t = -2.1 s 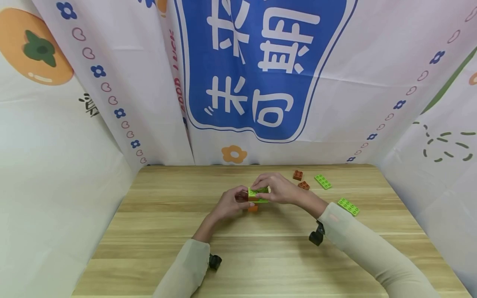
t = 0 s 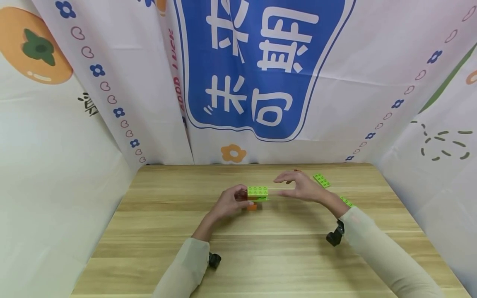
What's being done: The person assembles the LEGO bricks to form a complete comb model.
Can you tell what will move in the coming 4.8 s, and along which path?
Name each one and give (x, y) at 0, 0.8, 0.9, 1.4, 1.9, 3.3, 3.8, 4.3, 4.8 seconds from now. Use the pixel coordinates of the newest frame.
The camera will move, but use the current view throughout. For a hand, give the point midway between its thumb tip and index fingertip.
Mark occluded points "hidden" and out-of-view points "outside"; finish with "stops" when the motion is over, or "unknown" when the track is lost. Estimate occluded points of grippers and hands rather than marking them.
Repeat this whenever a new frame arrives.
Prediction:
orange-brown square LEGO brick: (302, 185) (302, 185) (302, 185) (302, 185) (302, 186) (300, 186) (295, 186) (287, 187) (280, 186)
right hand: (269, 188) (290, 186) (292, 185) (296, 185) (296, 186) (292, 187) (286, 187) (278, 188) (271, 188)

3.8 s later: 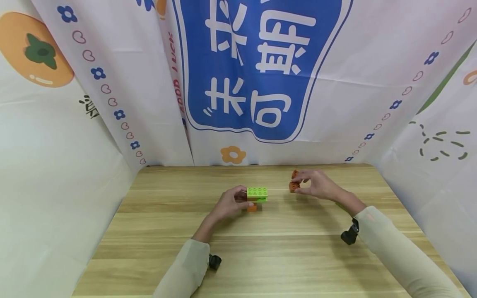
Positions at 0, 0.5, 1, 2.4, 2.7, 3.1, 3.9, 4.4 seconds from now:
orange-brown square LEGO brick: (294, 187) (286, 188) (278, 187) (254, 187) stops
right hand: (286, 187) (278, 189) (270, 188) (246, 189) stops

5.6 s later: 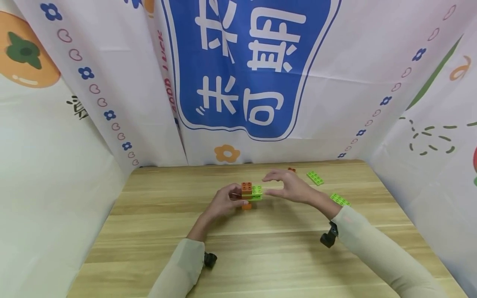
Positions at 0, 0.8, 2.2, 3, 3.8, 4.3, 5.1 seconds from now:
right hand: (257, 187) (286, 192) (319, 201) (326, 201) (328, 200) (328, 200) (323, 199)

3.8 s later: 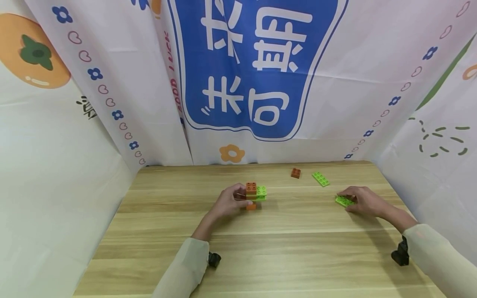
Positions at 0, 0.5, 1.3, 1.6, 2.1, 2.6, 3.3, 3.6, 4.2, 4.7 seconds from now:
lime green LEGO plate: (345, 202) (346, 203) (341, 201) (337, 200) (326, 200) (314, 200) (299, 198) (292, 196) (282, 193) (273, 188)
right hand: (334, 202) (334, 202) (329, 200) (326, 200) (314, 201) (304, 202) (288, 199) (281, 198) (271, 194) (263, 189)

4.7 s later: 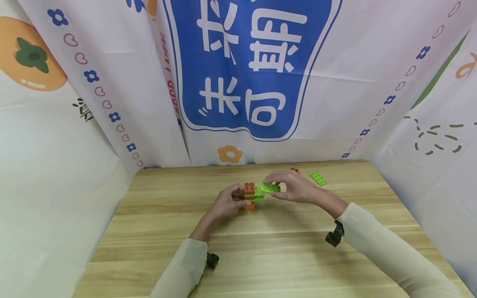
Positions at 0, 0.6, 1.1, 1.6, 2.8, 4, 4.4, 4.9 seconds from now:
lime green LEGO plate: (271, 188) (261, 185) (255, 185) stops
right hand: (261, 189) (252, 187) (245, 186) (244, 186) (241, 186) (262, 169) (273, 168) (280, 170)

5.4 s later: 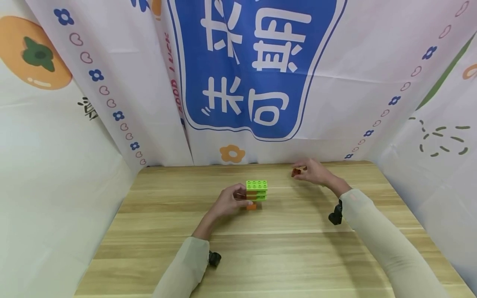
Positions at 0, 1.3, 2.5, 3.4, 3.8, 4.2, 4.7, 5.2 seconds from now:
orange-brown square LEGO brick: (296, 172) (296, 176) (292, 179) (287, 175) (282, 173) (277, 172) (268, 173) (260, 176)
right hand: (286, 173) (286, 177) (284, 179) (278, 176) (273, 174) (268, 173) (260, 174) (252, 179)

